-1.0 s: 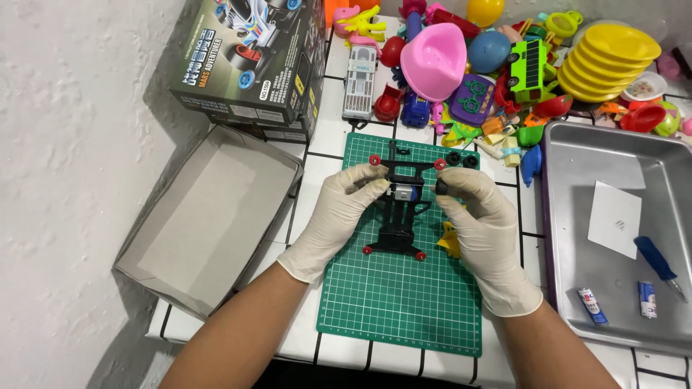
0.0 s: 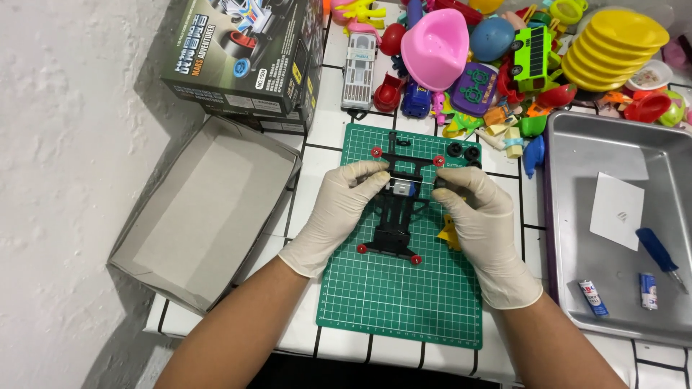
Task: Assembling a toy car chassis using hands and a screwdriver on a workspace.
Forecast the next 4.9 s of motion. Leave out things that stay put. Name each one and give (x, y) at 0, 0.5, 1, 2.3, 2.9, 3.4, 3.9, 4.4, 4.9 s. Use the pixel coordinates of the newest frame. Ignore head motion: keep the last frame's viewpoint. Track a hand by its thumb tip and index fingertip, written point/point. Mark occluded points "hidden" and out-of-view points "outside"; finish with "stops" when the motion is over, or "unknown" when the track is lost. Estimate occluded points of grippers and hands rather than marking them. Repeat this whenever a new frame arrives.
left hand: (392, 172)/(392, 165) (392, 174)/(394, 169) (391, 173)/(393, 168) (394, 177)/(392, 165) (393, 178)/(393, 167) (392, 178)/(393, 167) (398, 183)/(397, 172) (399, 184)/(397, 174) (394, 188)/(395, 172)
right hand: (432, 191)/(440, 172) (433, 192)/(437, 177) (430, 190)/(434, 176) (433, 193)/(441, 171) (427, 194)/(435, 174) (426, 198)/(434, 174) (433, 195)/(429, 196) (431, 193)/(431, 186) (431, 200)/(433, 181)

